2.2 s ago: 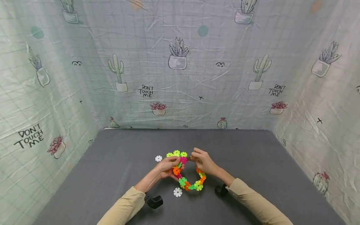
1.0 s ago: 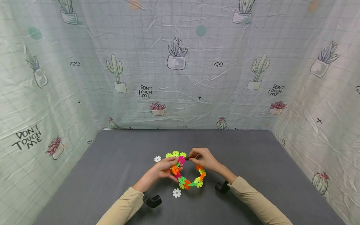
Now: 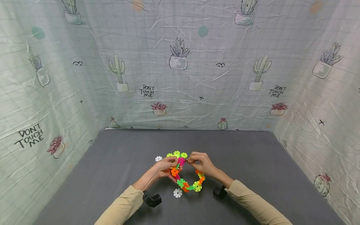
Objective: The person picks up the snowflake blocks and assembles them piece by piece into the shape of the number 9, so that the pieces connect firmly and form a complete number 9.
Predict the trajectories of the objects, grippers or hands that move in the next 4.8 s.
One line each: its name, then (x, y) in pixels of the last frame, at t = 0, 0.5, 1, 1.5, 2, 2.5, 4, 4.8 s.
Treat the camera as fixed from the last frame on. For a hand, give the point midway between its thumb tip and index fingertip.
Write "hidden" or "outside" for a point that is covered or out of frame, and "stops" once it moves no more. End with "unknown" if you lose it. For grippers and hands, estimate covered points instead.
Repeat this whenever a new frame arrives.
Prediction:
right hand: (187, 165) (188, 166) (187, 166) (188, 164) (185, 165) (185, 155) (188, 159) (187, 159)

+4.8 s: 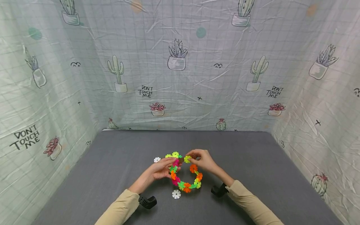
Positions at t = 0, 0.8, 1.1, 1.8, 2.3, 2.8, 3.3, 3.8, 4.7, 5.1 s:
yellow snowflake block: (187, 159) (184, 162) (183, 162) (183, 162) (182, 162) (182, 162) (180, 164) (183, 169) (180, 162) (180, 162)
green snowflake block: (179, 157) (179, 157) (179, 157) (179, 157) (179, 157) (179, 157) (179, 157) (180, 158) (186, 155) (187, 159)
left hand: (177, 160) (179, 164) (179, 163) (180, 163) (179, 164) (179, 162) (176, 166) (177, 171) (178, 164) (178, 163)
right hand: (186, 159) (184, 162) (183, 161) (182, 162) (183, 162) (181, 162) (180, 157) (177, 157) (184, 156) (186, 159)

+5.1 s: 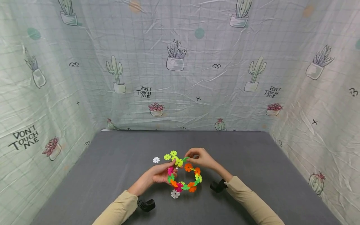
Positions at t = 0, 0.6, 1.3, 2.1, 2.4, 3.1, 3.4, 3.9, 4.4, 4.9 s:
multicolored snowflake block chain: (184, 178) (183, 178) (184, 177) (185, 177) (184, 176) (185, 181) (185, 184) (187, 186) (187, 186) (185, 181)
yellow snowflake block: (179, 162) (177, 162) (178, 161) (179, 163) (178, 164) (176, 169) (176, 171) (177, 174) (178, 174) (176, 169)
green snowflake block: (185, 160) (183, 162) (184, 162) (184, 164) (184, 164) (182, 167) (182, 170) (184, 171) (185, 171) (181, 166)
yellow snowflake block: (174, 158) (174, 158) (174, 158) (174, 158) (174, 158) (174, 158) (174, 158) (174, 158) (177, 160) (182, 157)
left hand: (176, 164) (175, 163) (175, 160) (175, 163) (175, 163) (176, 168) (176, 170) (178, 172) (178, 172) (176, 167)
right hand: (185, 160) (184, 164) (185, 164) (184, 165) (184, 165) (181, 166) (181, 158) (173, 157) (174, 161) (181, 158)

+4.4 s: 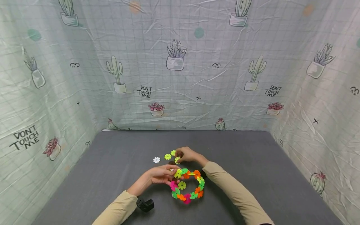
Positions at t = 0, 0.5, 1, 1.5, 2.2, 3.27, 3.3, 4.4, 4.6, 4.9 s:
multicolored snowflake block chain: (187, 186) (185, 181) (185, 175) (185, 175) (187, 175) (184, 176) (184, 176) (182, 180) (182, 184) (180, 186)
yellow snowflake block: (178, 173) (176, 168) (175, 166) (175, 165) (177, 165) (174, 167) (174, 167) (170, 174) (169, 178) (167, 179)
green snowflake block: (184, 171) (181, 166) (179, 162) (179, 161) (182, 162) (178, 164) (178, 164) (174, 171) (174, 173) (172, 175)
yellow snowflake block: (177, 160) (182, 156) (186, 160) (185, 161) (187, 161) (182, 160) (182, 161) (178, 167) (178, 170) (176, 171)
left hand: (178, 172) (176, 166) (175, 163) (176, 163) (179, 162) (178, 162) (178, 162) (174, 167) (174, 170) (170, 172)
right hand: (175, 161) (181, 157) (185, 160) (185, 162) (186, 162) (180, 162) (180, 162) (181, 154) (178, 155) (174, 151)

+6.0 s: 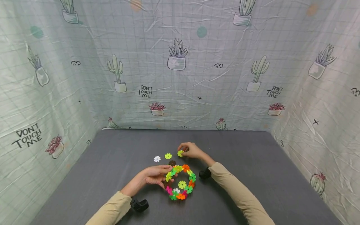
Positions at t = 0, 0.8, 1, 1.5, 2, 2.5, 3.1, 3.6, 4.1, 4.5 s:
multicolored snowflake block chain: (181, 182) (181, 175) (182, 176) (181, 176) (184, 176) (184, 175) (181, 181) (180, 184) (182, 180) (183, 177)
yellow snowflake block: (177, 169) (176, 162) (176, 162) (176, 163) (177, 162) (178, 162) (180, 166) (180, 170) (177, 165) (176, 164)
yellow snowflake block: (181, 153) (184, 162) (184, 162) (183, 162) (185, 162) (184, 161) (186, 169) (187, 173) (183, 167) (182, 164)
left hand: (171, 170) (174, 163) (174, 161) (175, 161) (175, 160) (176, 160) (179, 165) (181, 168) (178, 164) (177, 161)
right hand: (178, 153) (184, 162) (184, 163) (183, 163) (184, 164) (185, 164) (181, 160) (178, 167) (182, 167) (186, 165)

